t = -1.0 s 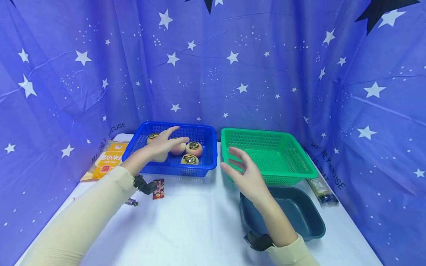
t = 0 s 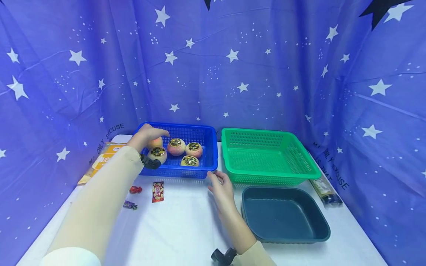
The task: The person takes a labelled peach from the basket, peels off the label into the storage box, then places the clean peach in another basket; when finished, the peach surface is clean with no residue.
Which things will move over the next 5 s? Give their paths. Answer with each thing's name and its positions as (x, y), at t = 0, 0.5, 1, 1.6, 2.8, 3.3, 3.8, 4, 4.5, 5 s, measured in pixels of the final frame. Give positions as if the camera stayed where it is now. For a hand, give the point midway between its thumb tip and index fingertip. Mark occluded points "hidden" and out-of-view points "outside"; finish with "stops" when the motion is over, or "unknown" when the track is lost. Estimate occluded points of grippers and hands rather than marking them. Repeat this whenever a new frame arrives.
yellow-orange peach: (154, 141) (156, 141) (158, 141) (159, 141) (183, 139) (187, 173) (198, 206) (198, 211) (199, 214) (199, 215)
round black and gold label: hidden hidden hidden hidden (179, 134) (184, 166) (197, 200) (199, 204) (200, 206) (200, 208)
left hand: (169, 133) (168, 134) (168, 139) (168, 138) (194, 137) (198, 171) (209, 205) (211, 210) (208, 211) (209, 214)
right hand: (222, 171) (224, 168) (219, 167) (219, 167) (220, 167) (219, 168) (219, 167) (219, 167) (219, 172) (210, 191)

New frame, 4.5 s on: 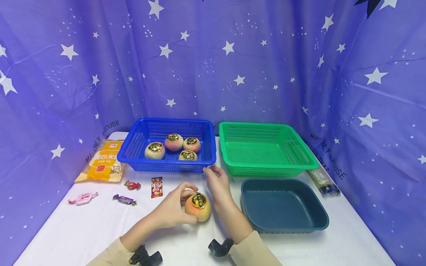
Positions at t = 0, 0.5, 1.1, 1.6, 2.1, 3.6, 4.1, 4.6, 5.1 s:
round black and gold label: (198, 200) (199, 202) (198, 203) (202, 203) (211, 200) (257, 193) (254, 196) (252, 201) (252, 201)
right hand: (217, 167) (208, 184) (205, 197) (210, 199) (223, 194) (272, 189) (269, 194) (272, 199) (273, 193)

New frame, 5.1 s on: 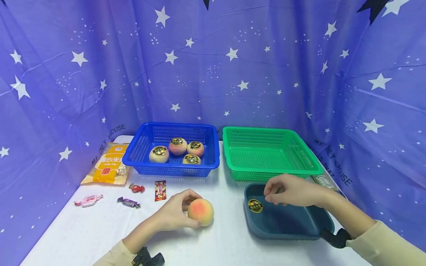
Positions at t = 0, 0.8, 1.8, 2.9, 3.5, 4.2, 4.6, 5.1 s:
yellow-orange peach: (200, 212) (198, 214) (225, 202) (240, 155) (254, 153) (244, 159) (280, 155) (280, 155)
left hand: (211, 212) (211, 211) (240, 193) (257, 148) (262, 148) (257, 154) stops
right hand: (276, 197) (318, 156) (324, 161) stops

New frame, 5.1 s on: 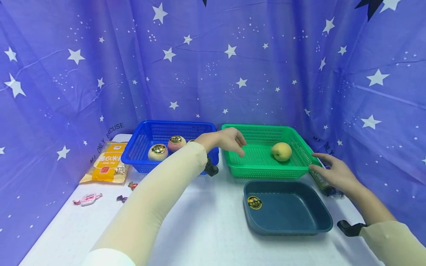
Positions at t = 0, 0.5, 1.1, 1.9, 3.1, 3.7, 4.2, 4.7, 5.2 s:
pale yellow and pink peach: (158, 153) (158, 153) (158, 153) (158, 153) (160, 152) (161, 151) (173, 139) (186, 156) (192, 197)
round black and gold label: (158, 149) (158, 149) (158, 149) (158, 149) (159, 149) (161, 146) (172, 134) (184, 154) (191, 196)
left hand: (255, 150) (242, 145) (209, 140) (183, 143) (174, 149) (176, 144) (185, 133) (197, 150) (206, 192)
right hand: (321, 159) (294, 159) (256, 157) (223, 162) (219, 156) stops

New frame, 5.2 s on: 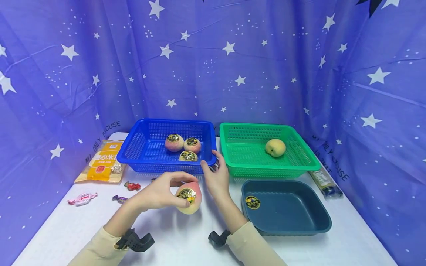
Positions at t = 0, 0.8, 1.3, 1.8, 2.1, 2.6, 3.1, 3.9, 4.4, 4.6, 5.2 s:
pale yellow and pink peach: (188, 198) (196, 213) stops
round black and gold label: (187, 197) (197, 211) (197, 210) (198, 209) (198, 208) (198, 207) (205, 208) (250, 197) (266, 196) (269, 200) (271, 201)
left hand: (203, 192) (212, 210) (212, 208) (211, 211) stops
right hand: (217, 155) (217, 155) (221, 160) (215, 183) (205, 202) (206, 205) (215, 204) (260, 191) (277, 192) (281, 195) (283, 197)

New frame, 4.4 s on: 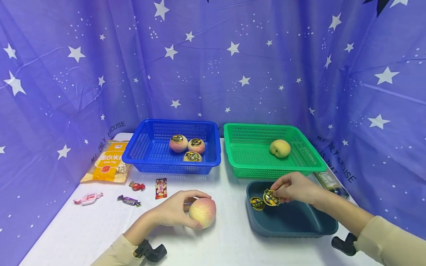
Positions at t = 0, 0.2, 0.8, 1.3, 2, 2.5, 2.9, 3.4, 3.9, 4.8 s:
pale yellow and pink peach: (202, 213) (202, 213) (202, 213) (202, 213) (203, 212) (204, 212) (212, 214) (233, 191) (242, 164) (242, 146)
left hand: (215, 212) (215, 212) (215, 212) (215, 212) (217, 211) (218, 212) (226, 213) (247, 192) (255, 164) (256, 143)
right hand: (283, 193) (286, 196) (288, 198) (291, 201) (310, 161) (322, 156) stops

